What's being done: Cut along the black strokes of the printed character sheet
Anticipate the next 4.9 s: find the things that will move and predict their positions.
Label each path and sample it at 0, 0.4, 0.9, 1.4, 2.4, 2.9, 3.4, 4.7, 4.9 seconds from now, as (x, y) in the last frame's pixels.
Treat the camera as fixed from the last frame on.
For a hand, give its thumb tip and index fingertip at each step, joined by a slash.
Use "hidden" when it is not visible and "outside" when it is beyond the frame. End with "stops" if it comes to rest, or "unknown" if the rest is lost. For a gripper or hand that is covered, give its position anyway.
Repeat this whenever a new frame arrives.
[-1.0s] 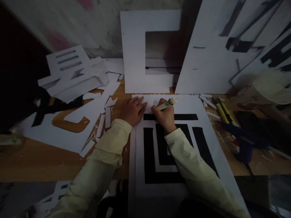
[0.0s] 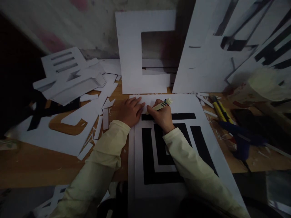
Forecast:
cream multicolor pen: (161, 105) (162, 105) (163, 105) (165, 104) (166, 105) (165, 106) (166, 106) stops
right hand: (148, 107)/(155, 111) (149, 107)/(156, 110) (152, 107)/(158, 110) (152, 107)/(159, 110) stops

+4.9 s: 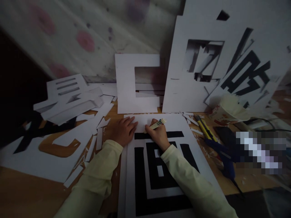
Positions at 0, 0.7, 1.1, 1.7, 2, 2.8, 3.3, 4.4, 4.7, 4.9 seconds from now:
cream multicolor pen: (157, 124) (158, 125) (158, 124) (159, 124) (160, 124) (162, 123) stops
right hand: (145, 126)/(151, 129) (147, 125)/(154, 129) (146, 125)/(153, 129) (149, 126)/(155, 129) (150, 126)/(156, 129) (152, 126)/(158, 128) (152, 126)/(159, 129) (149, 125)/(156, 129) (152, 126)/(157, 128) (153, 126)/(158, 128)

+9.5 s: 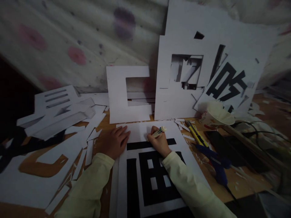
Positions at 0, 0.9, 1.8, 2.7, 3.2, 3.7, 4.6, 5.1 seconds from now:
cream multicolor pen: (158, 133) (164, 130) (159, 132) (159, 132) (159, 132) (160, 132) stops
left hand: (128, 137)/(131, 133) (135, 148)/(146, 142) (138, 148)/(146, 145) stops
right hand: (149, 135)/(153, 137) (153, 131)/(158, 135) (148, 133)/(154, 137) (149, 134)/(154, 137) stops

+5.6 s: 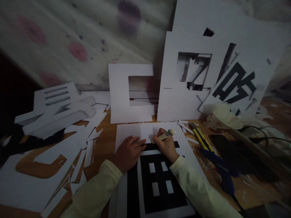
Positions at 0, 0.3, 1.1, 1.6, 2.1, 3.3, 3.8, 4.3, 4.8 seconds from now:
cream multicolor pen: (165, 135) (165, 135) (166, 135) (166, 134) (167, 135) (170, 133) stops
right hand: (154, 136)/(160, 139) (155, 137)/(160, 139) (156, 136)/(162, 140) (155, 135)/(161, 139) (157, 136)/(162, 139) (160, 135)/(166, 139) (160, 133)/(166, 138) (157, 134)/(163, 139) (160, 135)/(165, 138)

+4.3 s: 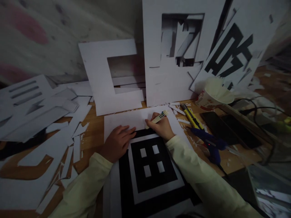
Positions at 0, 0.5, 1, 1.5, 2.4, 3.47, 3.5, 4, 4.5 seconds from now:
cream multicolor pen: (159, 117) (160, 117) (163, 117) (164, 117) (168, 116) (171, 117) (171, 117) (174, 117) (176, 116)
right hand: (146, 120)/(153, 124) (150, 121)/(155, 123) (151, 120)/(158, 123) (154, 120)/(159, 122) (158, 119)/(163, 122) (160, 119)/(166, 122) (160, 119)/(166, 122) (163, 119)/(168, 122) (165, 118)/(170, 121)

